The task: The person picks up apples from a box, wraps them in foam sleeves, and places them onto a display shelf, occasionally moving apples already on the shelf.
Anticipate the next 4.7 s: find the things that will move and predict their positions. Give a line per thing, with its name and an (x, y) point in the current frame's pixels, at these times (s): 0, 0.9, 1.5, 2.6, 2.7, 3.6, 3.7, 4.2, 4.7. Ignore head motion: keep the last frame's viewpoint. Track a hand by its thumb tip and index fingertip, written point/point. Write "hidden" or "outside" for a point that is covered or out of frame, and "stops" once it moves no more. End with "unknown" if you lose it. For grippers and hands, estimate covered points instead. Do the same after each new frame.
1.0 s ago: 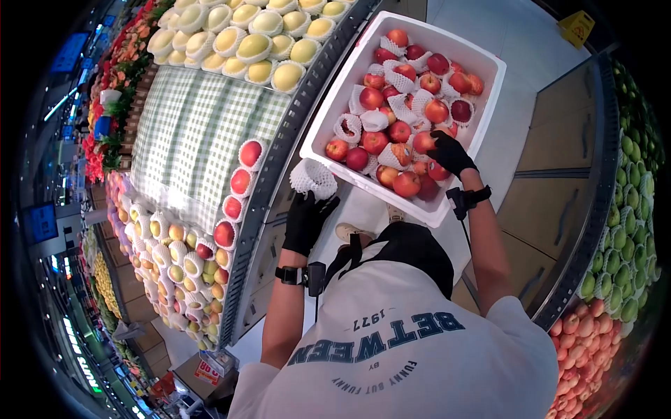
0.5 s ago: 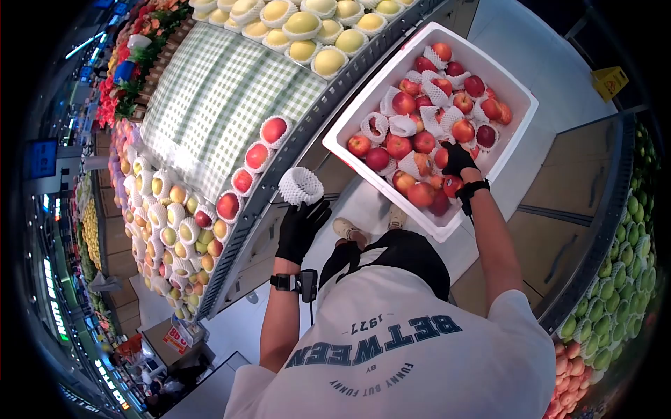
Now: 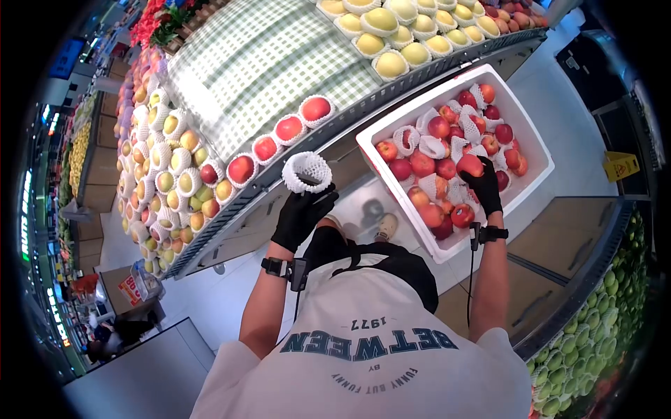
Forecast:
white foam net sleeve: (307, 173) (229, 126) (209, 132) (210, 145) (217, 138) (223, 149) (230, 151) (222, 148) (213, 146)
red apple: (470, 167) (257, 138) (219, 139) (226, 135) (238, 127) (239, 137) (238, 138) (233, 139) (227, 141)
left hand: (310, 190)/(319, 178) (245, 150)/(251, 127) (211, 150)/(226, 136) (201, 147)/(224, 150) (211, 150)/(225, 152) (221, 157)/(222, 137) (225, 154)/(221, 139) (212, 152)/(225, 148) (211, 148)/(221, 138)
right hand: (462, 174)/(476, 157) (257, 162)/(257, 115) (207, 159)/(210, 123) (219, 141)/(231, 121) (233, 125)/(243, 120) (234, 135)/(243, 132) (235, 132)/(238, 135) (224, 151)/(241, 124) (229, 141)/(244, 120)

